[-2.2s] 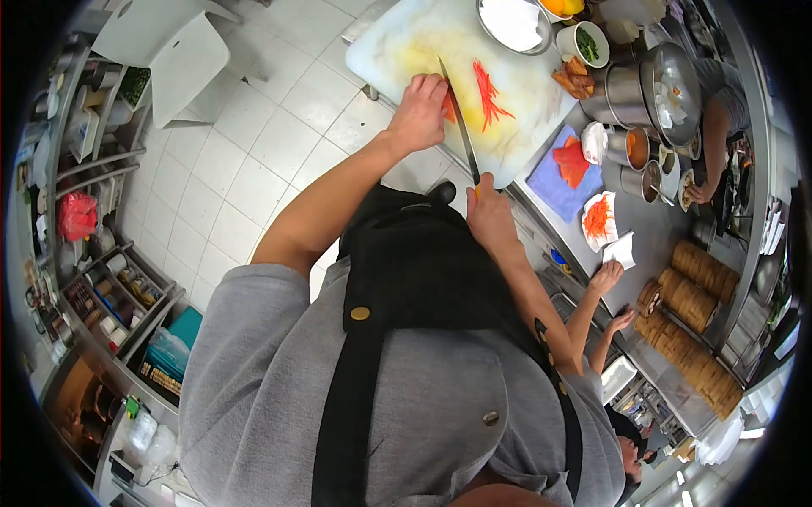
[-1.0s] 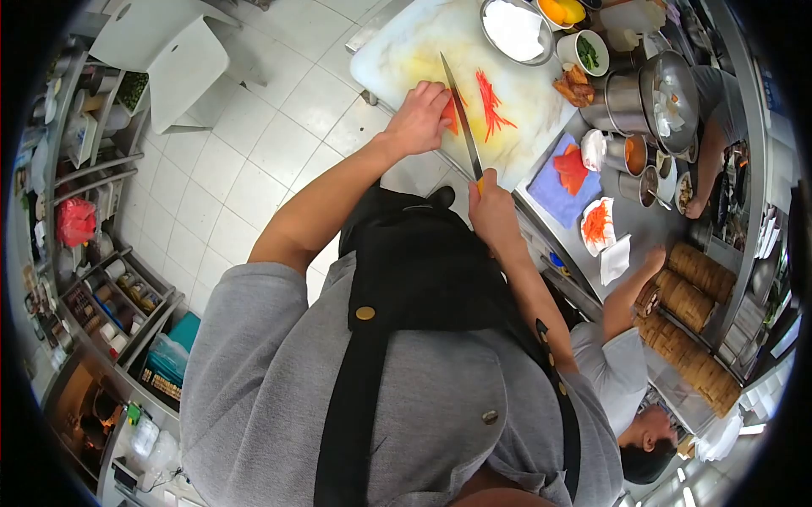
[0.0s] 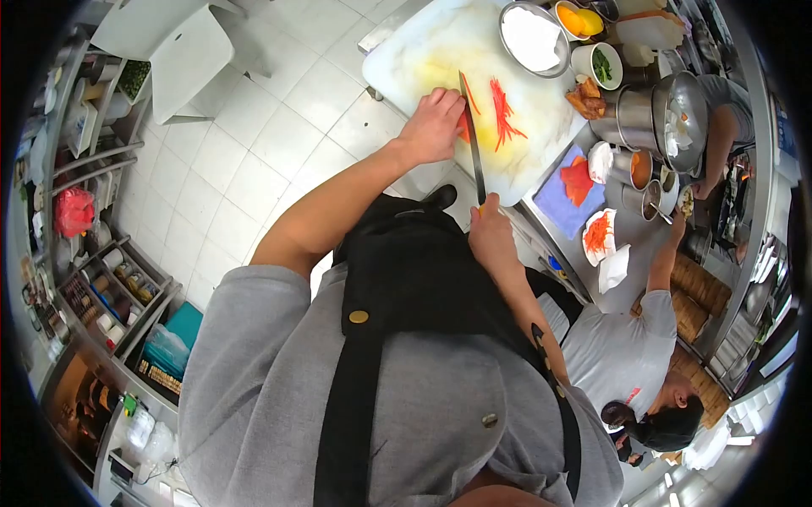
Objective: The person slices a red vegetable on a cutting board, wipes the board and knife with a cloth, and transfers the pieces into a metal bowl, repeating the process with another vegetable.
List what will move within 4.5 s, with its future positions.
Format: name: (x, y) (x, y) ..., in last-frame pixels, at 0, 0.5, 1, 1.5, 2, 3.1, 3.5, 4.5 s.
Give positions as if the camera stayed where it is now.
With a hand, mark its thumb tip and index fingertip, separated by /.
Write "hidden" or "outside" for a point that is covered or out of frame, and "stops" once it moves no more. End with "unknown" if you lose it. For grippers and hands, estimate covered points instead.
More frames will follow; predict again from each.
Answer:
long knife with yellow handle: (477, 164) (479, 147) (476, 121) (468, 126) (482, 157) (485, 180) (481, 152) (472, 128)
right hand: (471, 207)/(485, 201) (478, 188)/(493, 181) (479, 157)/(491, 152) (467, 164)/(481, 159) (483, 195)/(496, 189) (487, 220)/(499, 218) (483, 192)/(496, 189) (475, 168)/(486, 162)

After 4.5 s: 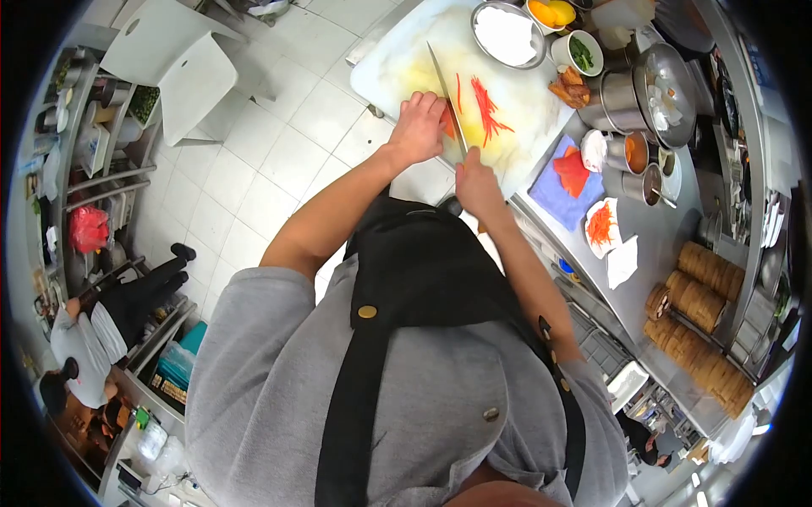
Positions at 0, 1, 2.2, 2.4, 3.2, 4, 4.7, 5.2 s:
long knife with yellow handle: (457, 125) (462, 106) (453, 127) (448, 107) (450, 123) (450, 115) (450, 106) (443, 110)
right hand: (463, 164)/(474, 158) (462, 140)/(476, 136) (453, 162)/(466, 157) (451, 136)/(464, 128) (452, 160)/(465, 155) (454, 143)/(467, 137) (457, 137)/(470, 127) (446, 145)/(458, 138)

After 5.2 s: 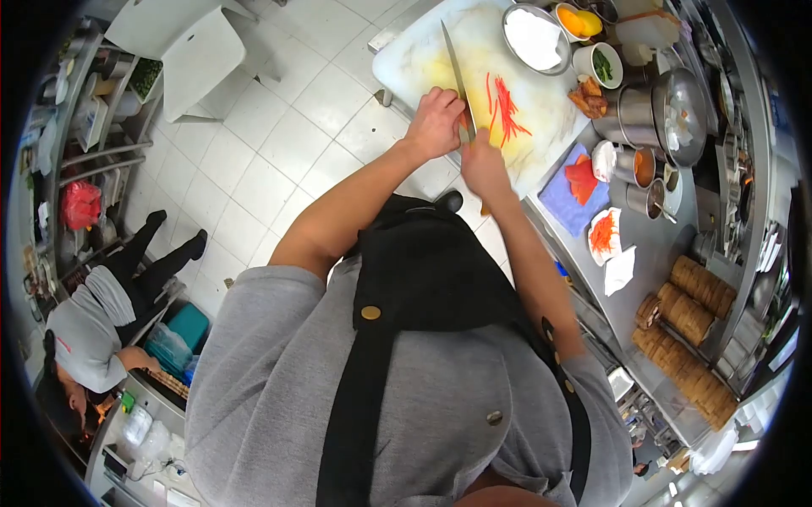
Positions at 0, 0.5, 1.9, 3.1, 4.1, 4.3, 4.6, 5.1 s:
long knife with yellow handle: (466, 106) (475, 113) (468, 99) (471, 124) (467, 112) (479, 114) (473, 123) (464, 103)
right hand: (466, 142)/(477, 136) (481, 150)/(494, 143) (474, 128)/(487, 118) (474, 160)/(488, 153) (470, 140)/(480, 133) (483, 142)/(492, 136) (477, 161)/(489, 153) (469, 129)/(482, 119)

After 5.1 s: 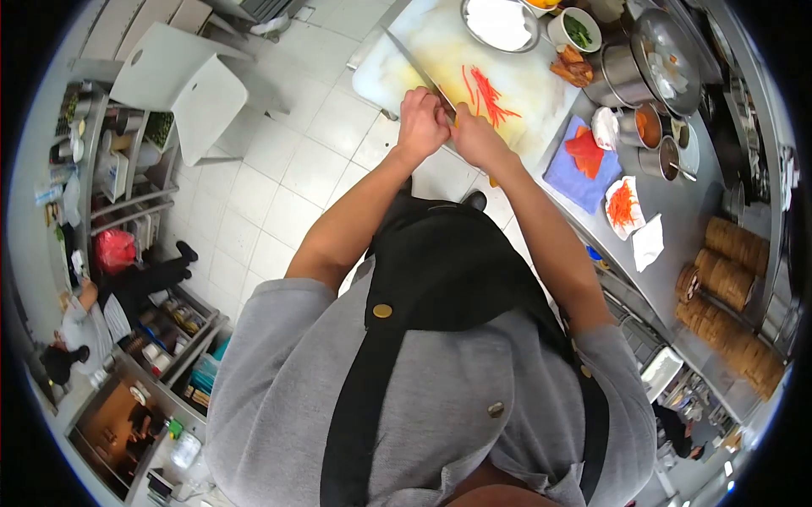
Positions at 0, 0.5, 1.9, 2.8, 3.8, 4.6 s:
long knife with yellow handle: (443, 100) (490, 106) (634, 331) (632, 224) (561, 176) (534, 145)
white paper towel: (648, 242) (648, 242) (648, 242) (488, 83) (466, 92) (423, 77)
left hand: (440, 108)/(441, 101) (475, 115)/(477, 101) (640, 233)/(655, 219) (461, 99)/(473, 64) (457, 114)/(484, 97) (423, 97)/(429, 65)
right hand: (453, 123)/(464, 111) (513, 134)/(523, 121) (631, 325)/(634, 338) (617, 250)/(623, 257) (558, 207)/(572, 214) (534, 179)/(548, 172)

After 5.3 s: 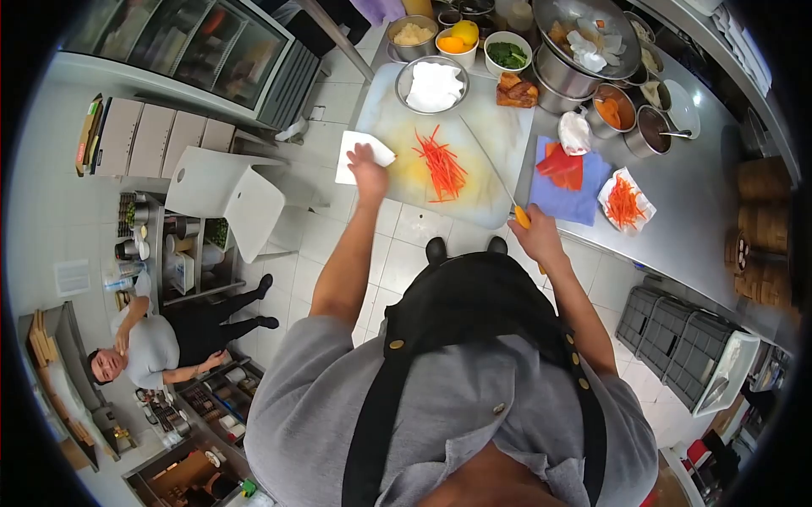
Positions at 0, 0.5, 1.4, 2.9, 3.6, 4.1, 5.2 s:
long knife with yellow handle: (506, 189) (506, 188) (510, 174) (494, 177) (506, 207) (510, 204) (506, 187)
white paper towel: (362, 156) (447, 160) (411, 182) (383, 143) (435, 157) (431, 168) (405, 148)
left hand: (378, 165)/(367, 140) (457, 180)/(462, 146) (415, 197)/(419, 164) (385, 154)/(394, 128) (442, 178)/(462, 156) (427, 184)/(456, 167) (419, 159)/(427, 136)
right hand: (510, 220)/(526, 213) (512, 219)/(529, 219) (520, 207)/(533, 195) (506, 211)/(519, 202) (503, 239)/(520, 243) (509, 241)/(525, 247) (509, 224)/(527, 223)

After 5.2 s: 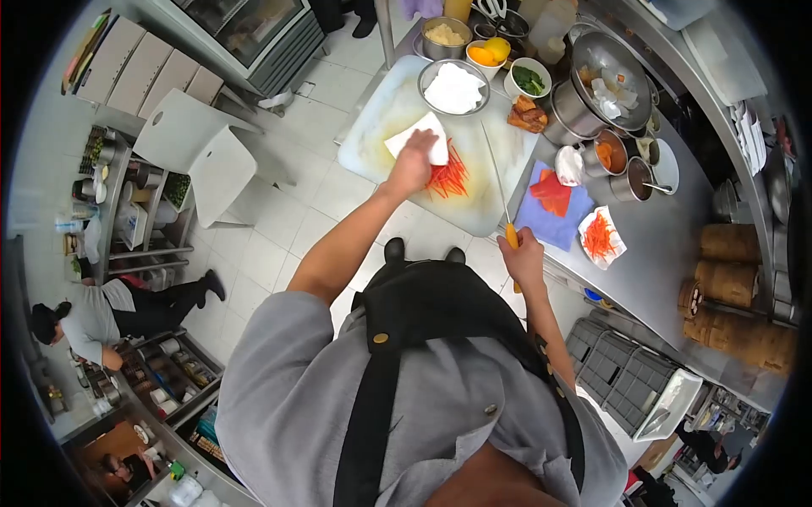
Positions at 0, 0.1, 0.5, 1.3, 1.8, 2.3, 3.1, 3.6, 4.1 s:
long knife with yellow handle: (504, 200) (504, 201) (495, 205) (498, 204) (500, 212) (507, 205) (466, 203) (473, 206) (476, 216)
white paper towel: (420, 139) (397, 115) (430, 144) (422, 168) (437, 155) (416, 129) (414, 147) (410, 142) (407, 139)
bunch of red pepper strips: (447, 174) (447, 174) (447, 174) (460, 168) (468, 190) (465, 165) stops
left hand: (423, 154)/(438, 135) (397, 127)/(407, 106) (433, 159)/(449, 138) (424, 178)/(441, 169) (442, 180)/(460, 159) (402, 134)/(416, 119) (408, 137)/(402, 118) (403, 131)/(409, 123) (400, 134)/(394, 116)
right hand: (500, 234)/(516, 237) (501, 236)/(516, 239) (494, 233)/(508, 234) (498, 239)/(510, 237) (501, 241)/(515, 240) (506, 237)/(520, 233) (479, 241)/(488, 247) (484, 242)/(496, 243) (491, 255)/(505, 253)

